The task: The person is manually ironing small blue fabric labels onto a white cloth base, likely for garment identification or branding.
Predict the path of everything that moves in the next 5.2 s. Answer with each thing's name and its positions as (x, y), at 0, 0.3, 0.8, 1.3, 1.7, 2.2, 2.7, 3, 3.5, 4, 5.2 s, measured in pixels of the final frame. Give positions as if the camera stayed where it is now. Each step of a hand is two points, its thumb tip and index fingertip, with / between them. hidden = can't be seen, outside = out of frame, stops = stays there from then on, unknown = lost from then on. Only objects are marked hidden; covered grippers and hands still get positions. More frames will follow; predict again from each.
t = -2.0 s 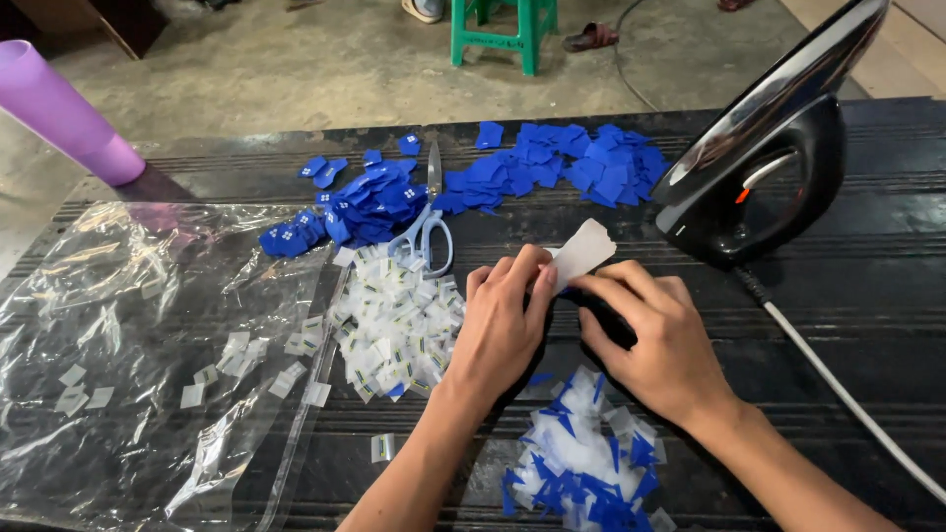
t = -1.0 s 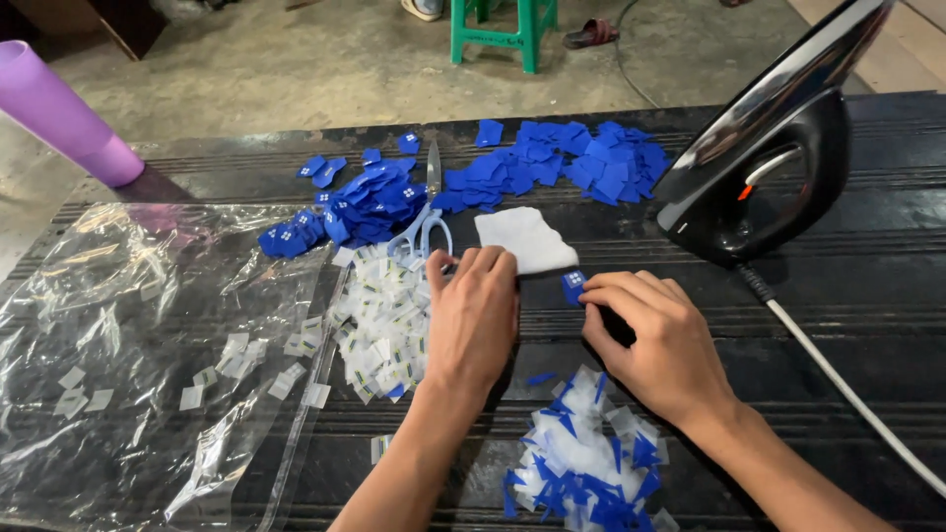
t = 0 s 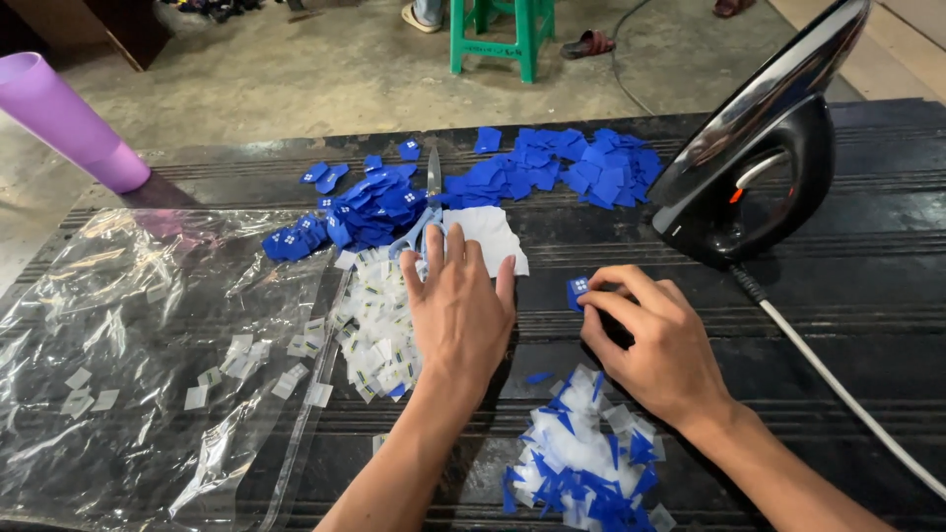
blue fabric label with white logo: (578, 293) (579, 292) (588, 297) (581, 294) (575, 281) (581, 281) (577, 287) (575, 288) (580, 288) (574, 285) (540, 269)
clear backing film: hidden hidden hidden hidden hidden hidden (580, 275) (578, 275) (589, 274) (597, 393) hidden
left hand: (515, 260)/(478, 264) (417, 200)/(484, 202) (582, 283)/(575, 263) (578, 294)/(567, 277) (567, 276)/(566, 268) (564, 284)/(562, 254) (566, 285)/(559, 255) (567, 290)/(561, 257) (566, 287)/(559, 256) (558, 278)/(563, 274) (529, 267)/(535, 257)
right hand: (582, 306)/(584, 306) (573, 301)/(575, 293) (602, 277)/(597, 260) (586, 286)/(586, 273) (585, 287)/(591, 280) (579, 291)/(587, 283) (582, 286)/(584, 281) (580, 285)/(583, 283) (590, 272)/(592, 269) (602, 400)/(609, 403) (595, 268)/(588, 281)

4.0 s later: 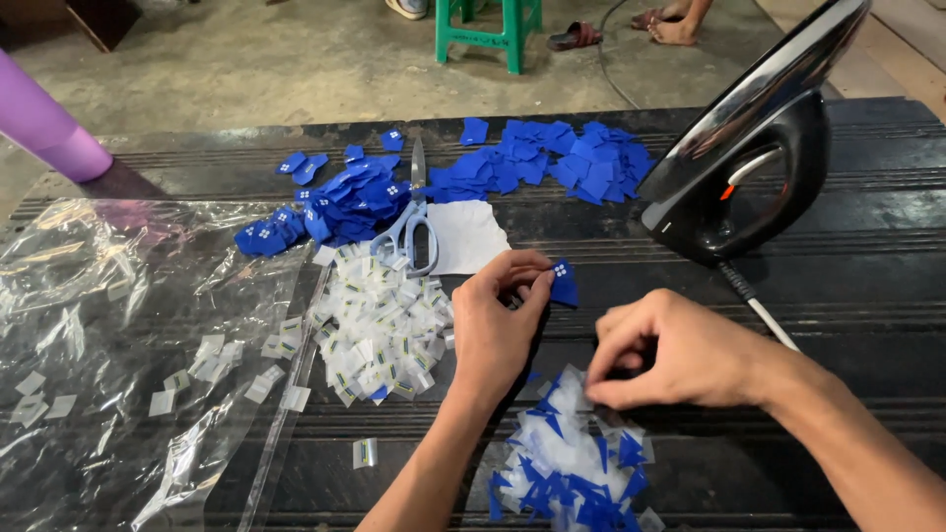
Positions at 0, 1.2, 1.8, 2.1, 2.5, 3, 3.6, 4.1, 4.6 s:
blue fabric label with white logo: (563, 282) (528, 265) hidden hidden hidden hidden hidden hidden hidden
blue fabric label piece: hidden hidden hidden hidden (580, 192) (570, 249) (559, 284) (563, 282) (567, 284)
left hand: (546, 275)/(551, 271) (517, 264)/(522, 253) (444, 197)/(451, 187) (539, 278)/(538, 261) (539, 279)/(540, 264) (541, 281)/(564, 268) (521, 288)/(553, 247) (555, 289)/(555, 284) (554, 287)/(558, 277)
right hand: (590, 400)/(597, 403) (584, 264)/(576, 278) (569, 276)/(569, 285) (567, 281)/(567, 286) (558, 238)/(570, 205) (577, 292)/(564, 273) (590, 288)/(575, 283) (573, 285)/(572, 278) (568, 251)/(567, 251)

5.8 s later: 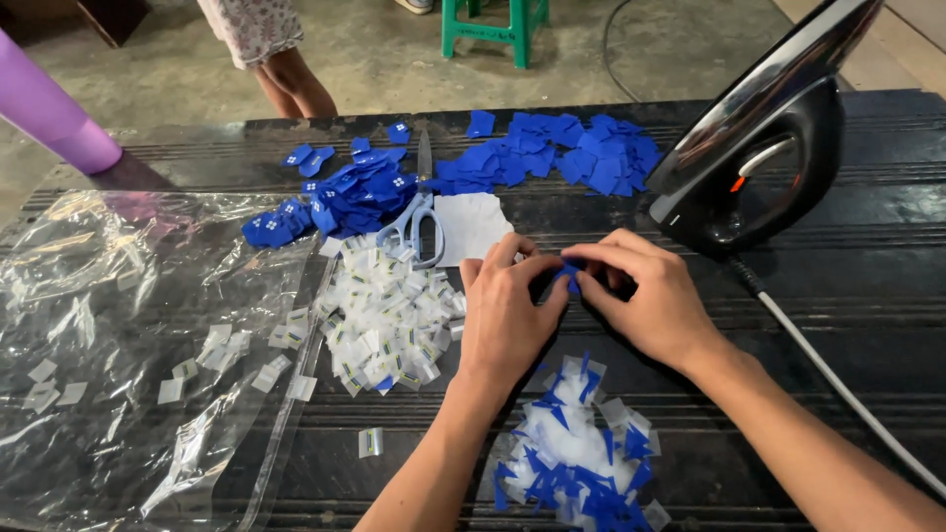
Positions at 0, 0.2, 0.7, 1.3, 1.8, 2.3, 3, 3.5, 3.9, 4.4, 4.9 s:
clear logo transfer sticker: hidden hidden hidden hidden hidden (385, 254) (418, 247) (582, 257) (583, 254) (580, 259) (572, 256)
left hand: (566, 279)/(560, 269) (559, 278)/(561, 270) (567, 285)/(569, 270) (382, 289)/(372, 270) (375, 293)/(371, 293) (379, 259)/(384, 253) (420, 258)/(419, 243) (573, 268)/(576, 251) (572, 260)/(572, 253) (560, 270)/(557, 264) (554, 279)/(556, 269)
right hand: (579, 279)/(564, 251) (570, 287)/(570, 262) (573, 285)/(573, 265) (576, 279)/(570, 268) (576, 280)/(570, 268) (572, 279)/(572, 269) (575, 277)/(570, 265) (587, 264)/(581, 243) (584, 265)/(587, 257) (587, 267)/(589, 260) (584, 266)/(581, 250)

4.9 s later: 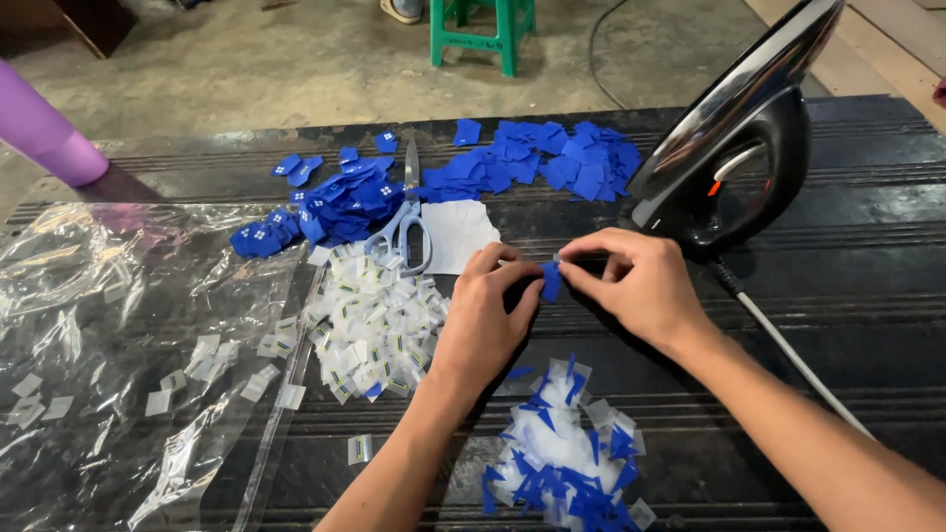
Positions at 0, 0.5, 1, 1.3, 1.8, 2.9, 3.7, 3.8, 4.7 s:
left hand: (539, 282)/(541, 273) (542, 284)/(540, 274) (542, 284)/(540, 273) (541, 286)/(541, 274) (540, 287)/(540, 274) (540, 287)/(540, 275) (516, 269)/(529, 257) (488, 283)/(497, 240) (480, 279)/(493, 247)
right hand: (568, 269)/(565, 254) (560, 272)/(552, 262) (563, 276)/(557, 253) (563, 278)/(555, 260) (569, 272)/(560, 254) (573, 263)/(571, 241) (583, 248)/(576, 237) stops

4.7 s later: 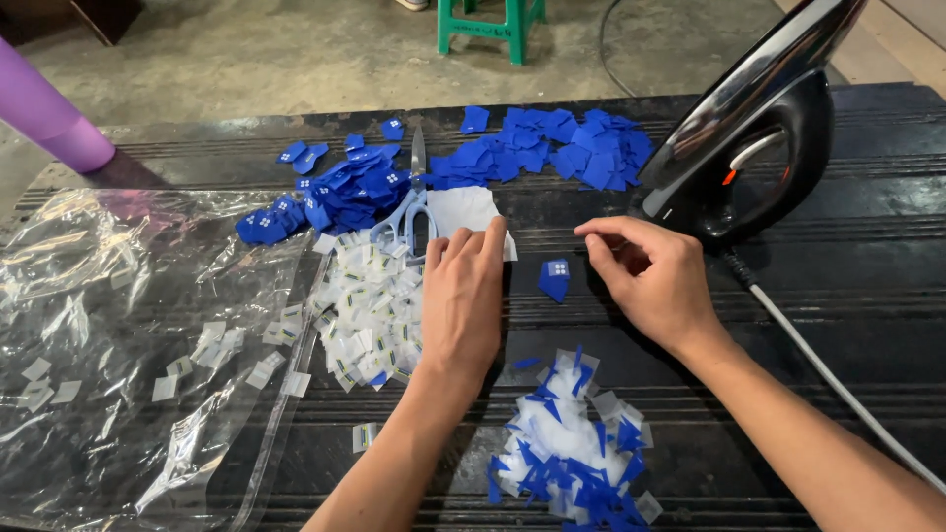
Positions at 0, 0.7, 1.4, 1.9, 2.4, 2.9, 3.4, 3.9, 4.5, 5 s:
black clothes iron: (746, 132) (746, 132) (746, 132) (746, 132) (746, 132) (746, 132) (750, 127) (737, 195) (737, 279) (731, 272)
white pressing cloth: (469, 219) (509, 211) (577, 266) (573, 271) (571, 272) (576, 269) (579, 273) (582, 273) (574, 274) (572, 273)
left hand: (487, 269)/(501, 236) (519, 241)/(539, 206) (566, 293)/(548, 253) (567, 296)/(547, 266) (556, 292)/(544, 262) (555, 290)/(543, 256) (556, 291)/(544, 261) (564, 302)/(548, 260) stops
right hand: (590, 237)/(580, 231) (602, 222)/(578, 244) (600, 251)/(606, 247) (564, 273)/(572, 247) (565, 280)/(571, 256) (623, 216)/(626, 201) (764, 165)/(785, 189) (722, 101)/(738, 171) (648, 226)/(707, 220) (641, 219)/(700, 211)

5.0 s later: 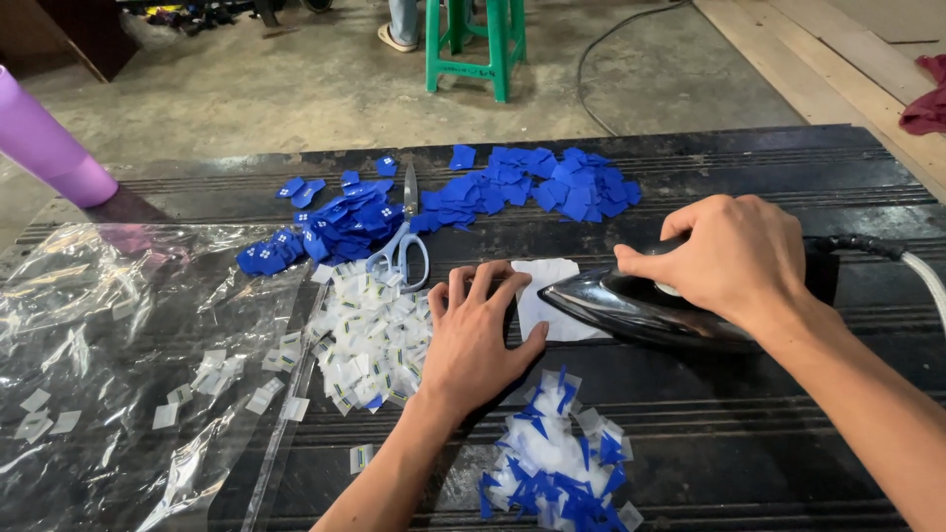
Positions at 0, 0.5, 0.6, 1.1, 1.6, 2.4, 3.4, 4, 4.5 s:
black clothes iron: (695, 296) (694, 293) (695, 289) (694, 289) (689, 288) (714, 136) (700, 173) stops
white pressing cloth: (553, 299) (553, 299) (554, 299) (555, 299) (555, 299) (559, 299) (556, 295) (550, 282) (547, 268)
left hand: (545, 325)/(528, 284) (546, 326)/(529, 285) (545, 326)/(528, 283) (545, 326)/(528, 284) (546, 326)/(529, 283) (543, 324)/(527, 283) (543, 330)/(539, 324) (535, 304)/(534, 301) (525, 295)/(522, 290)
right hand: (614, 250)/(665, 241) (613, 250)/(663, 244) (614, 247)/(665, 234) (614, 249)/(665, 240) (612, 253)/(661, 242) (810, 77)/(774, 118) (774, 161)/(746, 179) (591, 288)/(607, 288) (547, 315)/(546, 306)

